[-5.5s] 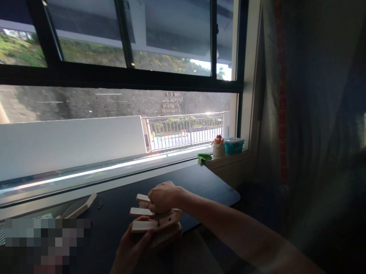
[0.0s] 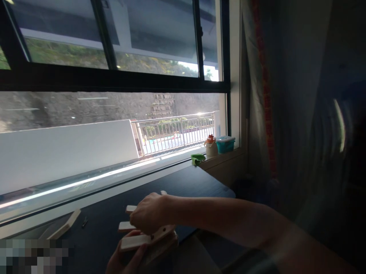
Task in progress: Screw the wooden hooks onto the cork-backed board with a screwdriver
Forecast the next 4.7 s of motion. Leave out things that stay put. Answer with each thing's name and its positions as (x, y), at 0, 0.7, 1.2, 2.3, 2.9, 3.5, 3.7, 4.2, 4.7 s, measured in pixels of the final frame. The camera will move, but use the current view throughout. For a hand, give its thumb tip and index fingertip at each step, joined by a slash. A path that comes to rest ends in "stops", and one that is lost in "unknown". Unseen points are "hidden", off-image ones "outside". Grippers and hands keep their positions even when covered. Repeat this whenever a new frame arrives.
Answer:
black-handled screwdriver: hidden (151, 230) (152, 228) hidden (150, 220) hidden hidden hidden hidden
small dark screw: (152, 237) (152, 238) (153, 236) (152, 235) (151, 233) (148, 207) stops
right hand: (145, 234)/(144, 232) (144, 232)/(143, 225) (144, 227)/(147, 218) (146, 234)/(147, 224) (152, 222)/(151, 221) (152, 199)/(155, 201) (155, 202)/(158, 202) (152, 204)/(156, 205) (147, 208)/(151, 205)

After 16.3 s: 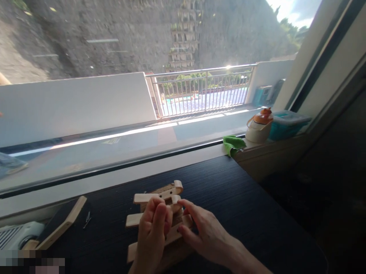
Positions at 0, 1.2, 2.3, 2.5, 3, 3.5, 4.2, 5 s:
black-handled screwdriver: hidden (157, 228) (155, 237) (155, 232) hidden hidden hidden hidden
small dark screw: hidden (166, 235) (159, 242) (159, 241) hidden hidden hidden hidden
left hand: (162, 201)/(164, 219) (159, 215)/(157, 223) (148, 247)/(141, 220) (145, 247)/(138, 231) (150, 254)/(141, 232) (150, 251)/(143, 234) stops
right hand: (182, 229)/(178, 202) (182, 228)/(179, 200) (155, 231)/(156, 234) (158, 222)/(162, 226) (154, 231)/(161, 237) (158, 233)/(163, 235) (154, 237)/(161, 239) (161, 229)/(165, 237)

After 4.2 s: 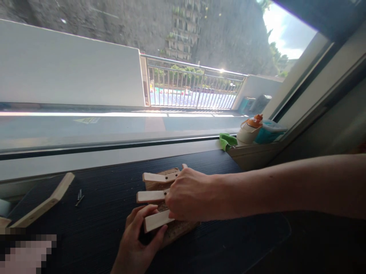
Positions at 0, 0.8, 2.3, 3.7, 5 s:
small dark screw: (79, 199) (79, 199) (79, 199) (179, 203) hidden
left hand: (163, 223)/(156, 208) (163, 222)/(156, 207) (111, 218)/(113, 209) (175, 202)/(176, 202) (189, 201)/(191, 203)
right hand: (177, 207)/(184, 208) (182, 201)/(184, 208) (208, 192)/(203, 184) (206, 188)/(203, 185) (214, 186)/(210, 183)

